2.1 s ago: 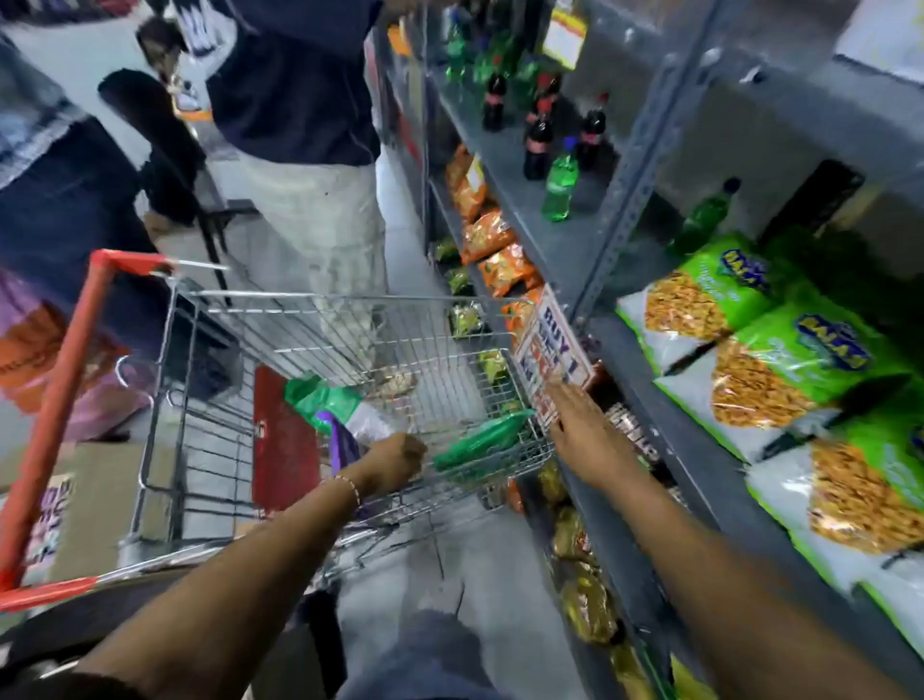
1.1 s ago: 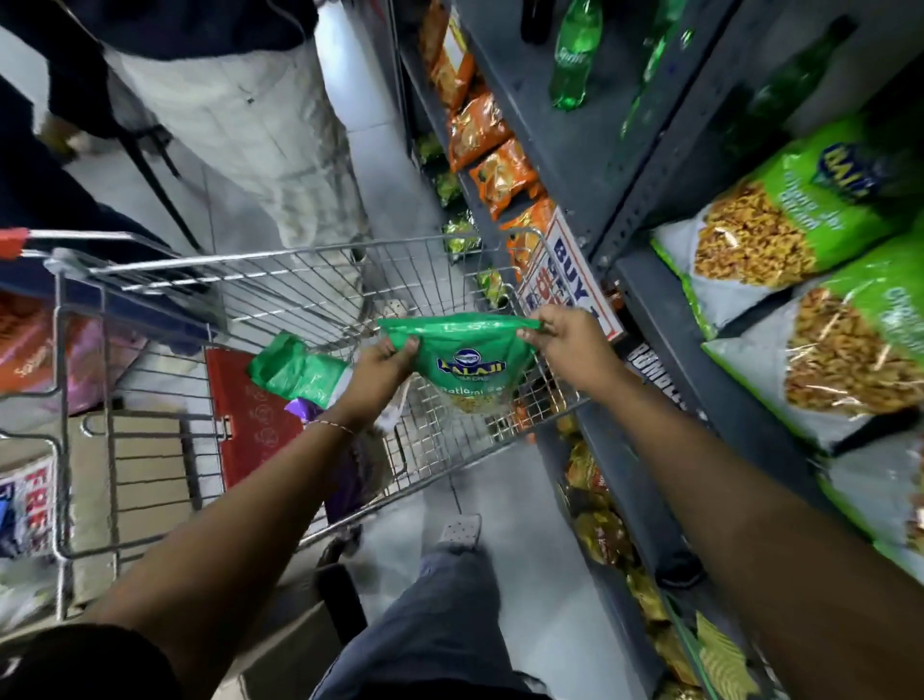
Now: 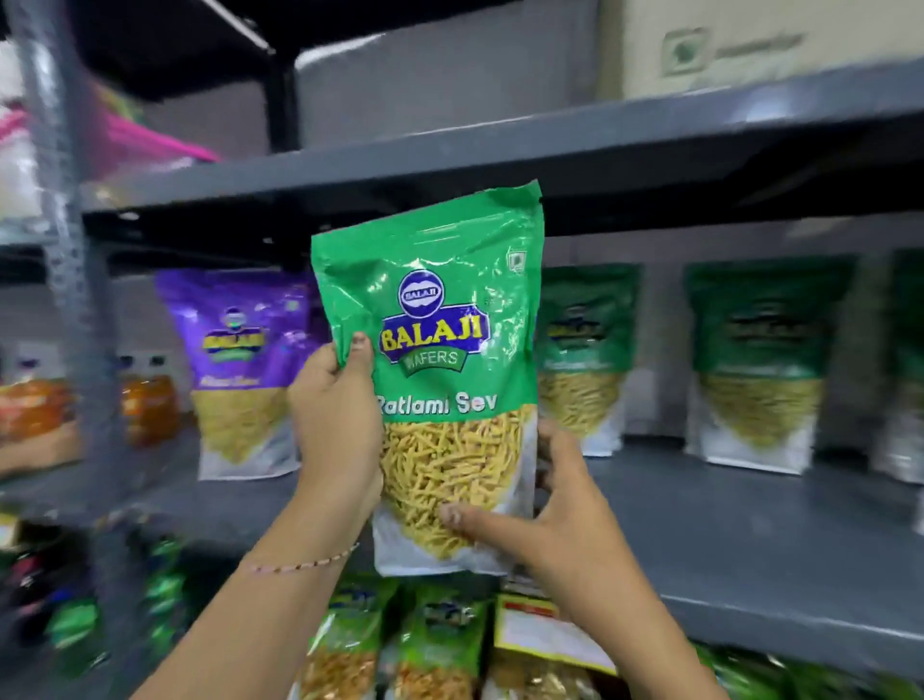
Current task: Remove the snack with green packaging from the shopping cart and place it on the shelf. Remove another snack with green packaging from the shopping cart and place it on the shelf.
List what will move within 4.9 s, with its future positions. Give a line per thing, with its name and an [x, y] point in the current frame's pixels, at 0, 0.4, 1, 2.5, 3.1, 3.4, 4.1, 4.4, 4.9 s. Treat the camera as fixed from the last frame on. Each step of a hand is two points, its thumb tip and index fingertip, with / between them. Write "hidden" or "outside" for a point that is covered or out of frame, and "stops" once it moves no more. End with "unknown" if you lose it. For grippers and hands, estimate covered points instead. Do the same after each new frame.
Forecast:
green Ratlami Sev pouch: [442, 382] [702, 399] [738, 385] hidden hidden hidden hidden hidden [737, 385]
green Ratlami Sev pouch: hidden hidden hidden outside outside outside outside [135, 492] [496, 375]
left hand: [365, 339]/[385, 343] [621, 353]/[634, 379] [678, 346]/[683, 365] outside outside outside outside [114, 674]/[123, 587] [485, 444]/[484, 418]
right hand: [440, 523]/[498, 421] [714, 512]/[764, 444] [749, 479]/[807, 427] outside outside outside outside [201, 673]/[224, 576] [522, 486]/[541, 439]

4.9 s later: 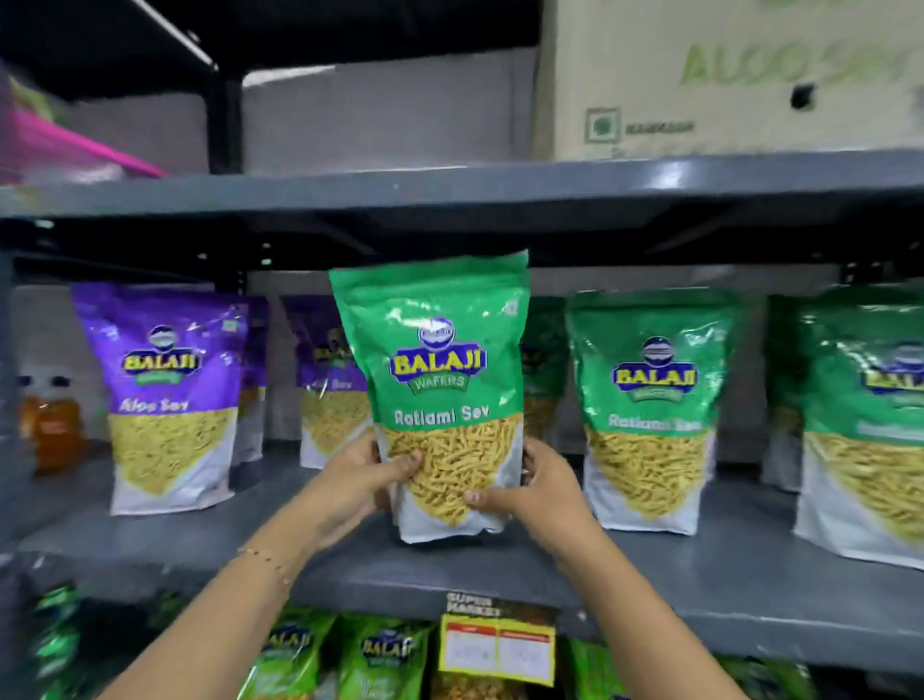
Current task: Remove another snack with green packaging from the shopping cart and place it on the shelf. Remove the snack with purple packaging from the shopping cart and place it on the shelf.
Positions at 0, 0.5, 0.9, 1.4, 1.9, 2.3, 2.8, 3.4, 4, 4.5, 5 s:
green Ratlami Sev pouch: [440, 398] [486, 403] stops
purple Aloo Sev pouch: hidden hidden hidden hidden hidden hidden outside outside [301, 403] stops
left hand: [430, 466]/[428, 441] [459, 463]/[461, 437] [317, 479]/[314, 440] outside unknown
right hand: [464, 506]/[482, 460] [498, 487]/[535, 452] [426, 517]/[469, 452] outside outside unknown

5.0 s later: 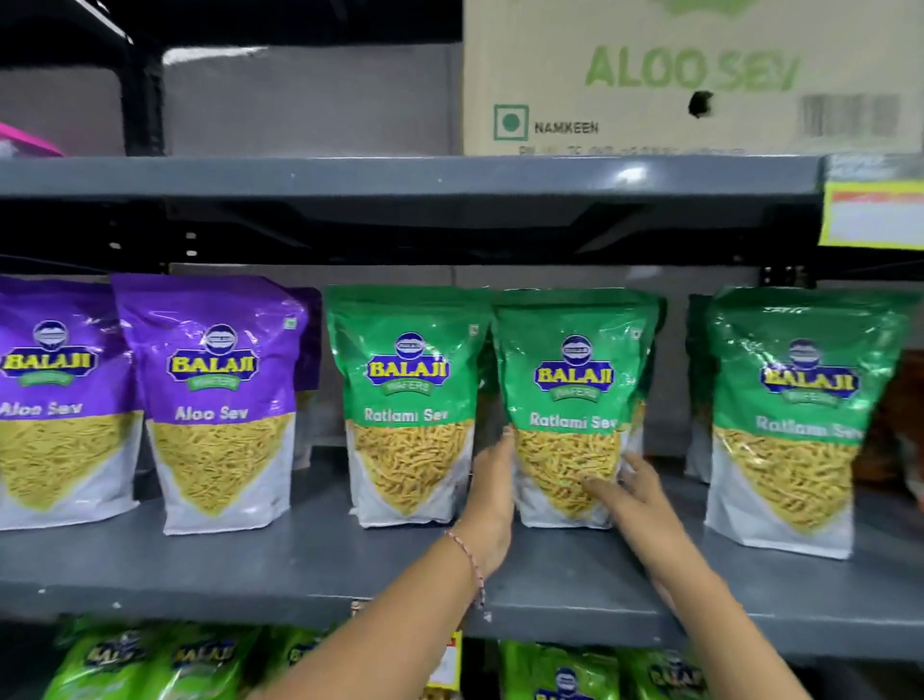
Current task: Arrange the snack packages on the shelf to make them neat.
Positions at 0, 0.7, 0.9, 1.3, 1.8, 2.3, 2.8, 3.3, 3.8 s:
green Ratlami Sev pouch: [570, 407] [608, 408] [612, 409] [628, 413] stops
green Ratlami Sev pouch: [407, 404] [407, 404] [407, 404] [407, 404] [438, 406] [445, 405] [435, 405] stops
purple Aloo Sev pouch: [215, 403] [215, 403] [215, 403] [215, 403] [215, 403] [215, 403] [215, 403] [233, 400] [228, 400]
left hand: [515, 429]/[529, 443] [564, 455]/[561, 464] [581, 453]/[574, 460] [406, 433]/[381, 395] [395, 461]/[414, 450] [400, 460]/[402, 443] [161, 466]/[148, 442] [196, 469]/[191, 450] [200, 465]/[153, 441]
right hand: [578, 480]/[614, 447] [629, 470]/[653, 449] [631, 467]/[657, 448] [545, 466]/[552, 436] [442, 482]/[480, 440] [461, 483]/[488, 446] [243, 498]/[283, 451] [222, 509]/[262, 452] [265, 486]/[309, 439]

